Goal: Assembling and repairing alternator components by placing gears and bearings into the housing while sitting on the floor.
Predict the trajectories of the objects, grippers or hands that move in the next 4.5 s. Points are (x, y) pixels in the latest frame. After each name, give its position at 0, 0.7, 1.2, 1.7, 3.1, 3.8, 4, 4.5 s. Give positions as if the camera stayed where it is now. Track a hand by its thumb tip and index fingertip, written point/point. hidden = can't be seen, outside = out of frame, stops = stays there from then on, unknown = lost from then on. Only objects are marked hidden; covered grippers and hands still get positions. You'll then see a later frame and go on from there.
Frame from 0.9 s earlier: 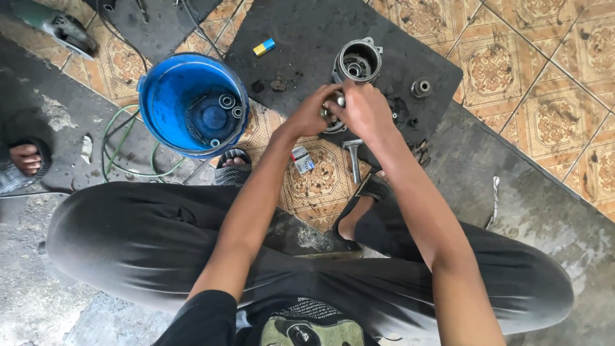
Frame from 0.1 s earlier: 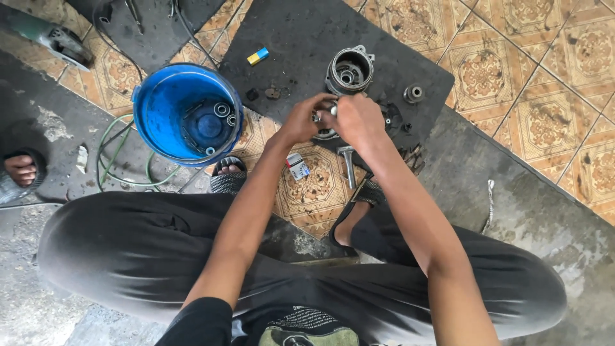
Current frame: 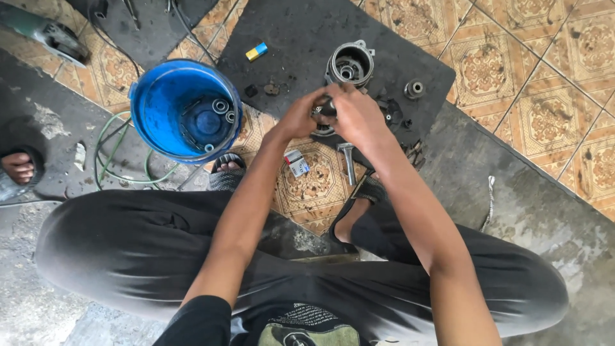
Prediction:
left hand: (331, 120)/(334, 87) (332, 120)/(332, 87) (330, 127)/(335, 88) (334, 121)/(338, 93) (313, 133)/(305, 109) (195, 94)/(191, 89) (184, 106)/(188, 104) (213, 115)/(213, 121)
right hand: (327, 119)/(333, 102) (322, 119)/(330, 103) (331, 115)/(335, 101) (336, 115)/(339, 103) (325, 126)/(336, 112) (321, 117)/(327, 108) (310, 119)/(314, 109) (309, 119)/(315, 109)

